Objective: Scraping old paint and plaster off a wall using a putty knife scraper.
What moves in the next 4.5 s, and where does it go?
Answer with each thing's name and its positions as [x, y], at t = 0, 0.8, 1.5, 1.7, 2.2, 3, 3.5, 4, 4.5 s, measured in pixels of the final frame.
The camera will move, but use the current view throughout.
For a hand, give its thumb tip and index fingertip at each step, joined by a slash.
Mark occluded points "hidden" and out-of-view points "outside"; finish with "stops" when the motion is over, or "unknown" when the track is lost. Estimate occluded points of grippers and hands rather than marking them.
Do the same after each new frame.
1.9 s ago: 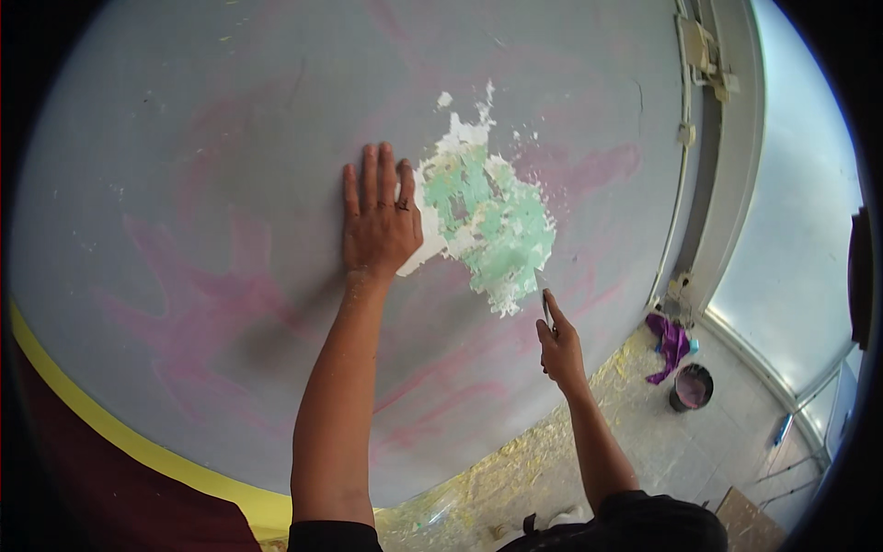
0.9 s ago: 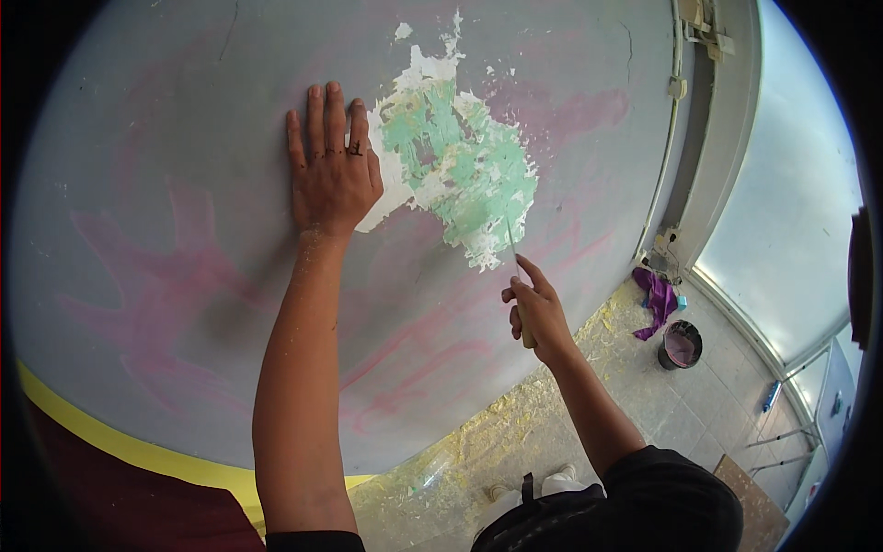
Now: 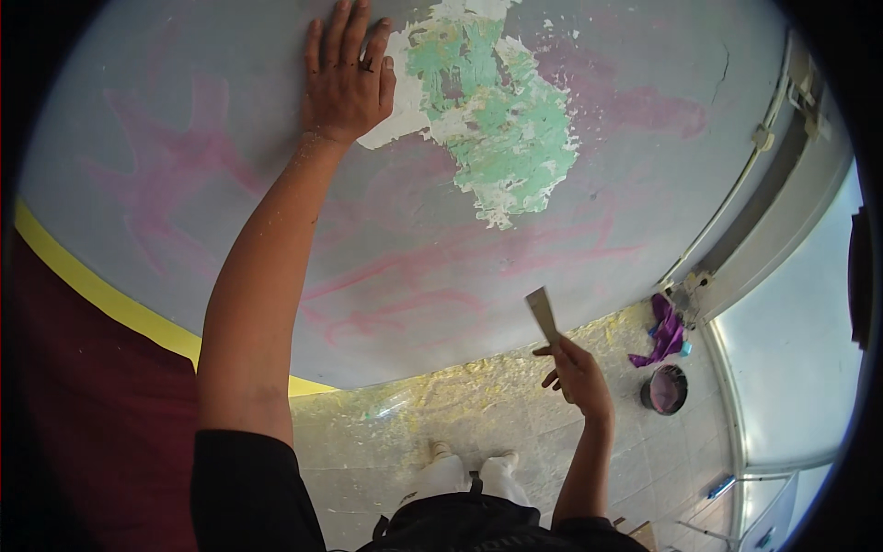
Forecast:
metal putty knife scraper: [552, 335] [570, 273] [619, 279] [704, 344] [725, 399] [681, 308] [640, 226] [576, 196] [536, 174]
left hand: [385, 56]/[387, 18] [418, 67]/[411, 29] [429, 71]/[422, 39] [454, 171]/[458, 144] [467, 300]/[475, 291] [403, 268]/[402, 235] [463, 258]/[463, 234] [537, 197]/[550, 195] [496, 168]/[516, 162]
right hand: [557, 348]/[547, 335] [563, 294]/[570, 270] [608, 313]/[614, 284] [689, 366]/[700, 342] [709, 420]/[720, 402] [673, 324]/[677, 309] [642, 242]/[638, 234] [595, 213]/[586, 187] [559, 183]/[553, 166]

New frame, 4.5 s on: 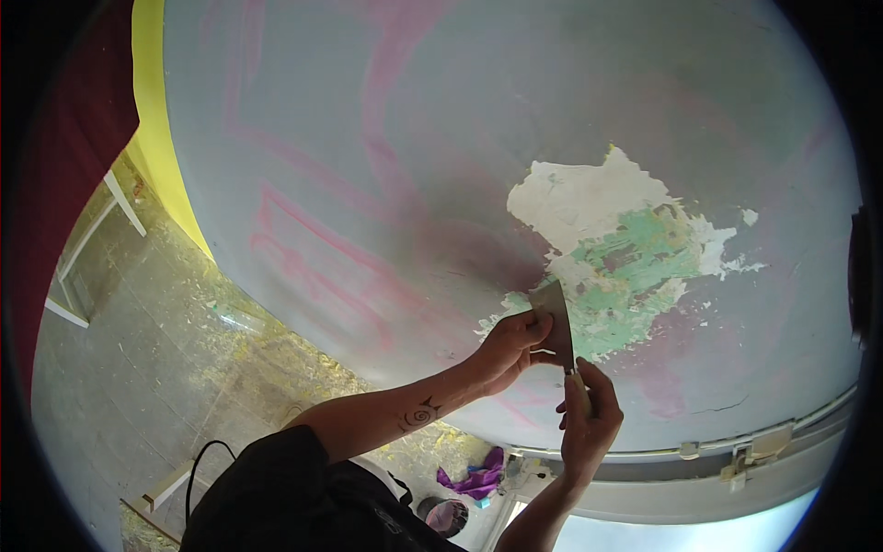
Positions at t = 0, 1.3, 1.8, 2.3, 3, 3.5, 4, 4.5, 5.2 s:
metal putty knife scraper: [564, 353] [556, 337] [551, 344] [547, 346] [535, 323] [547, 332] [553, 339] [552, 316] [567, 331]
left hand: [547, 315]/[561, 326] [533, 303]/[546, 314] [530, 312]/[543, 322] [523, 308]/[536, 318] [514, 289]/[529, 296] [526, 297]/[537, 306] [535, 305]/[543, 314] [530, 280]/[538, 289] [547, 291]/[555, 300]
right hand: [572, 380]/[580, 362] [567, 363]/[569, 345] [560, 371]/[562, 353] [557, 371]/[559, 353] [548, 349]/[549, 329] [558, 356]/[562, 336] [563, 366]/[567, 346] [564, 344]/[563, 325] [574, 356]/[575, 337]

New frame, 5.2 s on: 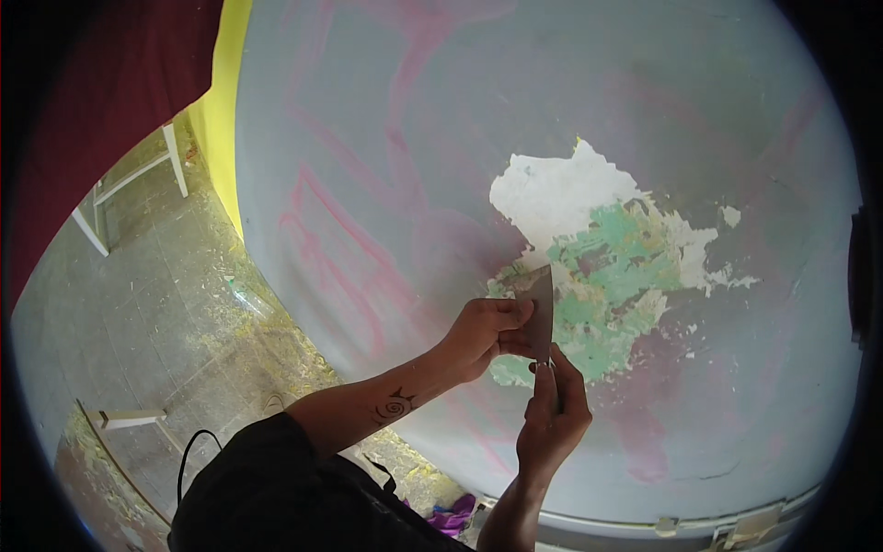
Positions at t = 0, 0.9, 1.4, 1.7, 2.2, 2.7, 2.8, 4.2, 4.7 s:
metal putty knife scraper: [542, 345] [538, 324] [539, 322] [540, 304] [542, 303] [545, 305] [539, 298] [555, 314] [535, 298]
left hand: [528, 301]/[536, 315] [527, 279]/[535, 294] [527, 282]/[536, 297] [524, 264]/[534, 276] [526, 270]/[534, 283] [529, 262]/[537, 276] [526, 266]/[533, 280] [540, 267]/[547, 283] [520, 306]/[535, 268]
right hand: [543, 370]/[549, 352] [544, 344]/[550, 321] [544, 342]/[550, 325] [550, 335]/[555, 314] [550, 326]/[557, 304] [552, 324]/[558, 302] [552, 327]/[558, 304] [563, 334]/[570, 311] [545, 319]/[549, 303]

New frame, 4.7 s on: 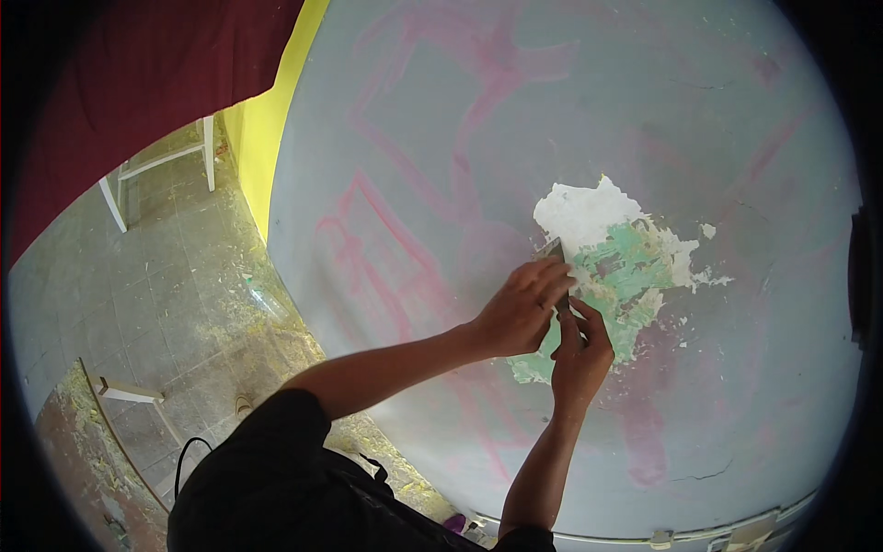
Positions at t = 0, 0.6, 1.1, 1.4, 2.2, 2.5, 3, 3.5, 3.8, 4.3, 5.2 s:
metal putty knife scraper: [561, 299] [569, 306] [553, 279] [571, 304] [565, 296] [560, 300] [565, 298] [559, 296] [558, 300] [560, 297] [563, 290]
left hand: [548, 307]/[563, 275] [579, 317]/[572, 308] [554, 291]/[553, 285] [574, 324]/[570, 315] [568, 315]/[566, 305] [562, 319]/[561, 308] [569, 324]/[563, 311] [570, 313]/[561, 305] [558, 326]/[556, 314] [564, 316]/[561, 304] [567, 315]/[563, 302]
right hand: [570, 315]/[573, 305] [574, 320]/[585, 319] [562, 300]/[571, 297] [576, 330]/[580, 336] [572, 321]/[576, 334] [561, 322]/[564, 336] [568, 324]/[571, 332] [562, 321]/[564, 333] [562, 324]/[563, 336] [565, 318]/[566, 331] [568, 312]/[568, 329]

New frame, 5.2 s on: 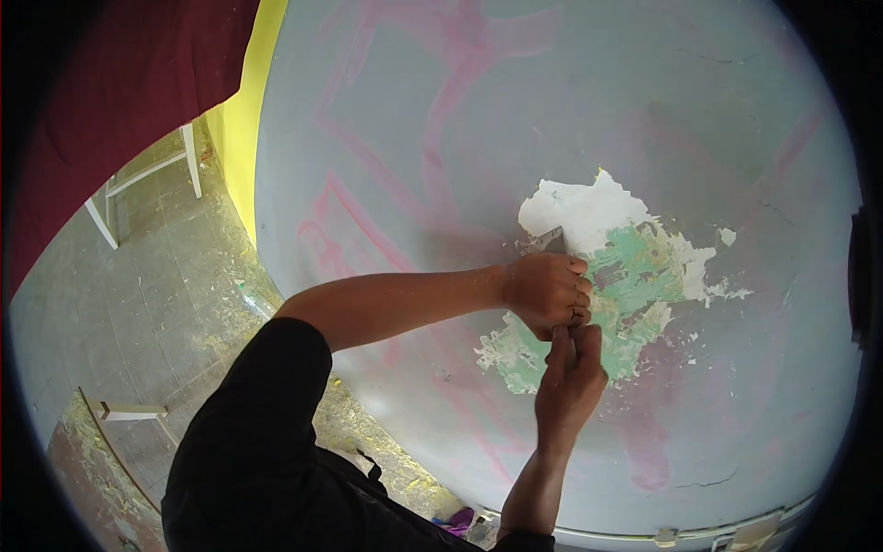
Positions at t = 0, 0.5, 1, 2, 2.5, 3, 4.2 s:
metal putty knife scraper: [557, 301] [549, 305] [539, 307] [548, 295] [550, 296] [536, 301] [545, 293]
left hand: [563, 327]/[558, 314] [551, 326]/[546, 317] [541, 328]/[538, 317] [547, 325]/[545, 312] [554, 319]/[556, 309] [545, 321]/[552, 308] [558, 310]/[564, 298]
right hand: [563, 329]/[564, 346] [548, 335]/[547, 342] [539, 336]/[534, 346] [551, 328]/[549, 337] [552, 325]/[553, 339] [535, 325]/[539, 333] [549, 320]/[550, 333]

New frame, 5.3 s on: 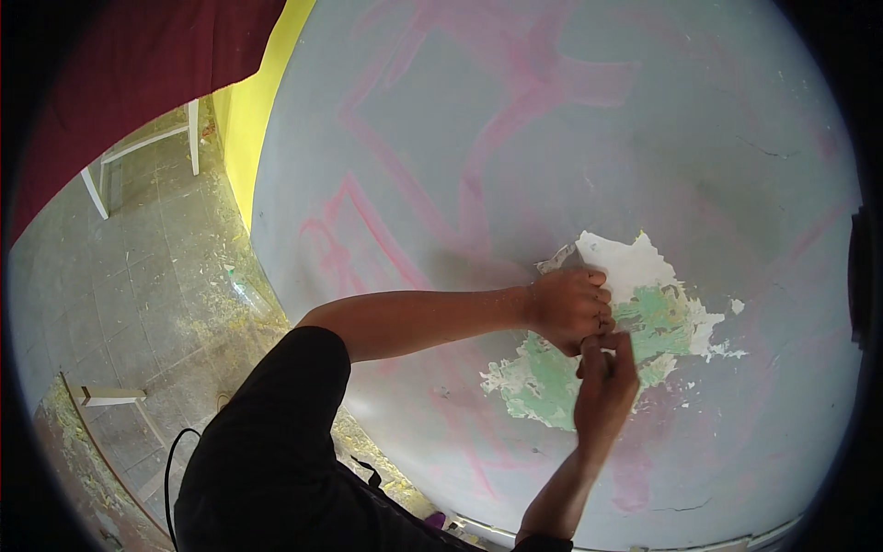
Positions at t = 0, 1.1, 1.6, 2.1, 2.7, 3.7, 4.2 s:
metal putty knife scraper: [584, 312] [493, 322] [516, 374] [586, 366] [606, 313] [698, 305] [582, 319]
left hand: [581, 340]/[581, 325] [508, 337]/[495, 329] [509, 348]/[543, 352] [692, 174]/[736, 191] [693, 201]/[736, 201] [678, 191]/[717, 196] [681, 196]/[723, 197]
right hand: [582, 346]/[584, 358] [484, 351]/[495, 362] [500, 398]/[510, 397] [567, 402]/[581, 384] [570, 324]/[620, 310] [669, 310]/[705, 306] [553, 341]/[597, 325]

